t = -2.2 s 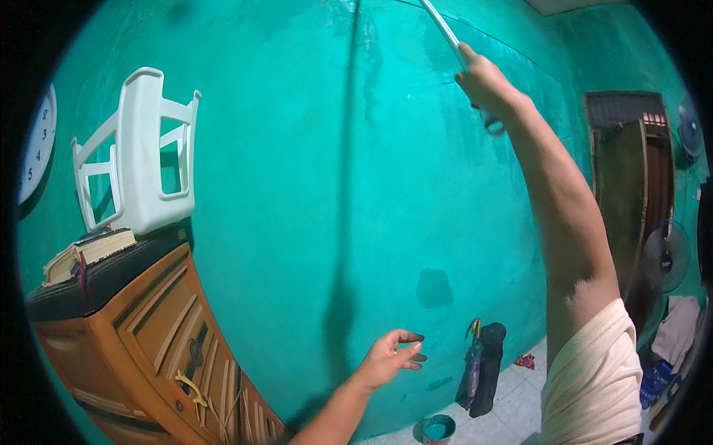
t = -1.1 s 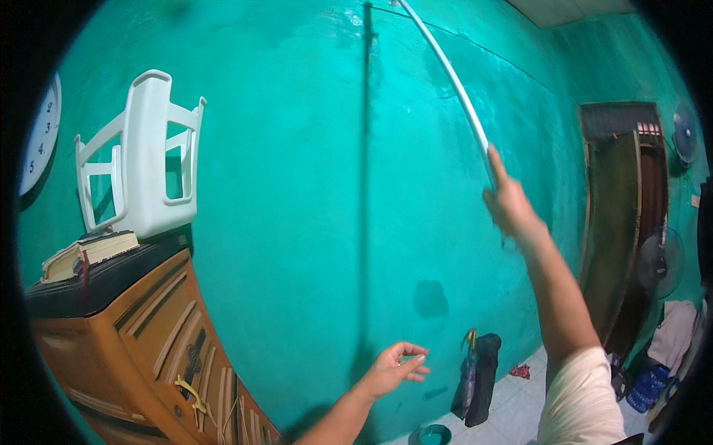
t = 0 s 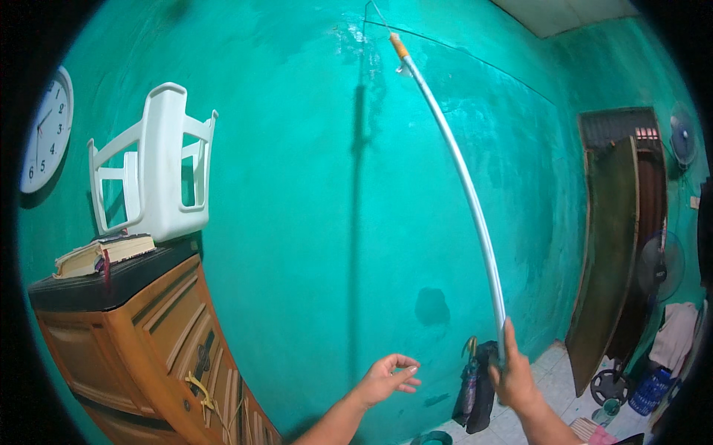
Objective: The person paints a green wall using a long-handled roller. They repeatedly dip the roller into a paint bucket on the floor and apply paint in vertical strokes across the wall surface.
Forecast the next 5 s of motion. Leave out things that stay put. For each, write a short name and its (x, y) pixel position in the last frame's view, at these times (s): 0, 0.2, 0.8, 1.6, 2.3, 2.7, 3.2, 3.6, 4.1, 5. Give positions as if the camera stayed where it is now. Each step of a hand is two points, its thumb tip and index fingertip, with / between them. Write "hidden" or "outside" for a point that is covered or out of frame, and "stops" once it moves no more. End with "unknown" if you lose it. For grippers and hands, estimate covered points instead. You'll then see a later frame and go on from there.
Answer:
long-handled paint roller: (448, 133) (455, 109) (388, 4) (388, 46) outside (349, 38) outside (339, 39) outside outside
left hand: (415, 367)/(417, 365) (419, 369)/(420, 366) (375, 350)/(378, 347) (368, 362)/(372, 359) (363, 322)/(367, 323) (368, 328)/(371, 325) (364, 310)/(367, 310) (355, 330)/(359, 328) (351, 312)/(354, 312) (350, 309)/(354, 307)
right hand: (497, 361)/(515, 313) (510, 319)/(523, 269) (418, 55)/(414, 30) (451, 175)/(449, 120) (365, 32)/(368, 17) (387, 136)/(389, 101) (358, 34)/(360, 15) (383, 135)/(382, 100) (334, 45)/(340, 37) (319, 42)/(326, 34)

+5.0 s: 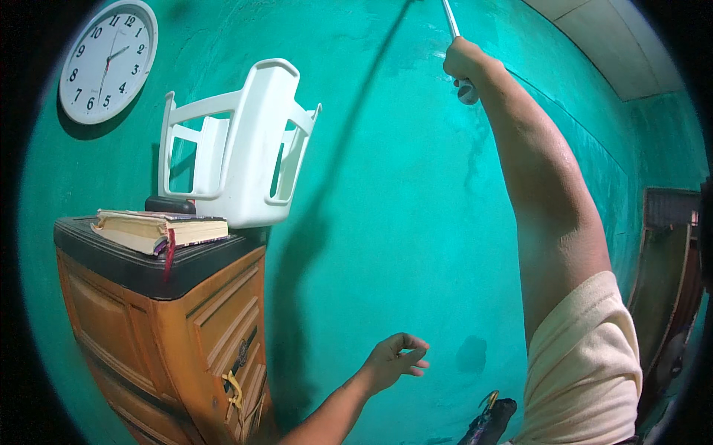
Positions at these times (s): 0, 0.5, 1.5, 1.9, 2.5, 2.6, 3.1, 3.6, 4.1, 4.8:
long-handled paint roller: (449, 13) (475, 109) (456, 76) (413, 18) (441, 143) (442, 164) (410, 86) (385, 19) (396, 113) (412, 142)
left hand: (424, 350)/(424, 347) (425, 371)/(426, 368) (405, 374)/(407, 368) (384, 358)/(385, 354) (401, 350)/(402, 346) (404, 354)/(406, 349) (399, 353)/(402, 348) (384, 341)/(391, 339) (377, 339)/(383, 335) (374, 338)/(373, 330)
right hand: (453, 68)/(458, 60) (490, 281)/(503, 235) (471, 245)/(488, 186) (414, 81)/(426, 49) (441, 398)/(467, 350) (430, 441)/(461, 397) (445, 295)/(466, 223) (388, 83)/(405, 49) (414, 350)/(437, 284) (416, 391)/(442, 347)

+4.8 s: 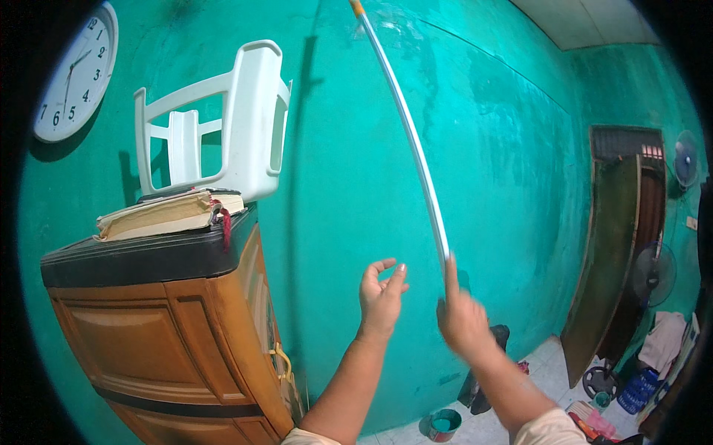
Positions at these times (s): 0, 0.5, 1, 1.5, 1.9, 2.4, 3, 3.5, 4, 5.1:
long-handled paint roller: (401, 102) (394, 62) (429, 211) (486, 299) (533, 396) (557, 443) outside (533, 426) (518, 406) (509, 412)
left hand: (400, 266)/(394, 263) (391, 258)/(390, 258) (405, 206)/(411, 218) (499, 303)/(498, 304) (541, 411)/(539, 409) outside/(513, 444) (489, 435)/(485, 433) (486, 435)/(481, 435) (475, 427)/(470, 428) (467, 415)/(463, 417)
right hand: (444, 305)/(456, 259) (449, 222)/(448, 170) (484, 441)/(495, 418) outside outside outside outside (558, 435)/(560, 436) (529, 407)/(531, 410) (523, 413)/(525, 415)

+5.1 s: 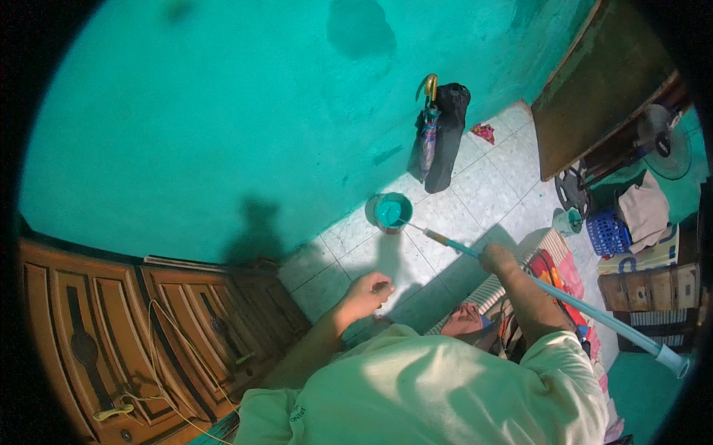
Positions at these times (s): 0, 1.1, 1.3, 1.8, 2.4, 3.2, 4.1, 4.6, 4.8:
long-handled paint roller: (466, 250) (467, 250) (470, 255) (470, 301) (467, 319) (461, 339) (461, 340) (462, 339) (455, 337)
left hand: (393, 289)/(390, 283) (394, 293)/(392, 288) (395, 294)/(392, 289) (403, 295)/(400, 292) (398, 310)/(395, 303) (398, 330)/(396, 322) (404, 338)/(401, 328) stops
right hand: (485, 261)/(488, 261) (484, 260)/(485, 259) (486, 266)/(488, 267) (494, 336)/(495, 338) (486, 361)/(491, 358) (465, 389)/(483, 383) (461, 386)/(482, 380) (472, 382)/(480, 380) (462, 375)/(471, 374)

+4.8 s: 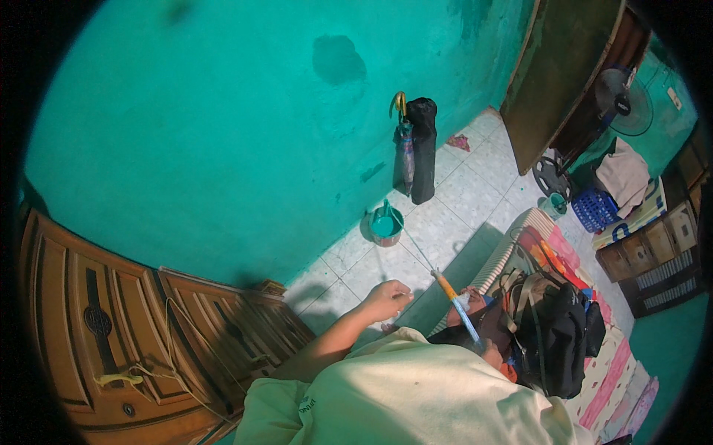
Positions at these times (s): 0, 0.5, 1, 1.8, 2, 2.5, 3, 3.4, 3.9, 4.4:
long-handled paint roller: (461, 311) (451, 311) (442, 315) (451, 313) stops
right hand: (477, 347)/(485, 345) (458, 304)/(462, 306) (455, 341)/(458, 342) (472, 344)/(468, 353) (470, 345)/(467, 353) (469, 343)/(467, 356) (469, 342)/(466, 353) (468, 342)/(465, 352) stops

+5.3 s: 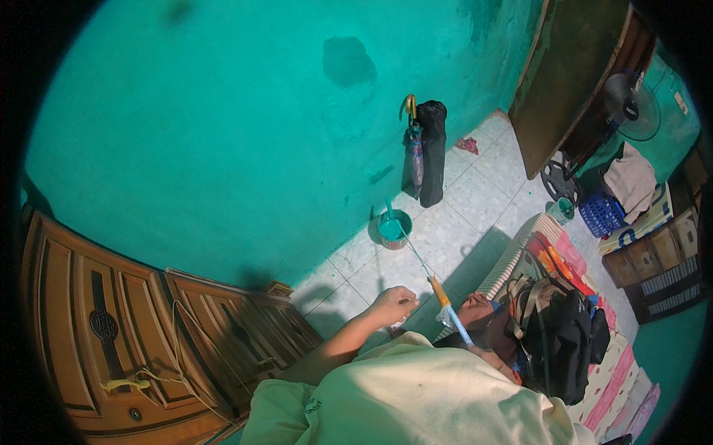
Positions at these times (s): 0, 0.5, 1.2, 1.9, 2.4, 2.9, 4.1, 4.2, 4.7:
long-handled paint roller: (452, 315) (451, 314) (444, 307) (496, 311) (572, 219) hidden hidden hidden hidden
left hand: (418, 304)/(414, 300) (419, 305)/(415, 301) (414, 304)/(410, 300) (449, 310)/(442, 311) (574, 259)/(568, 246) unknown
right hand: (470, 346)/(469, 354) (467, 343)/(466, 352) (456, 327)/(461, 328) (484, 327)/(483, 326) (532, 343)/(535, 331) (414, 341)/(410, 328) (108, 347)/(100, 321) (67, 321)/(61, 284) unknown

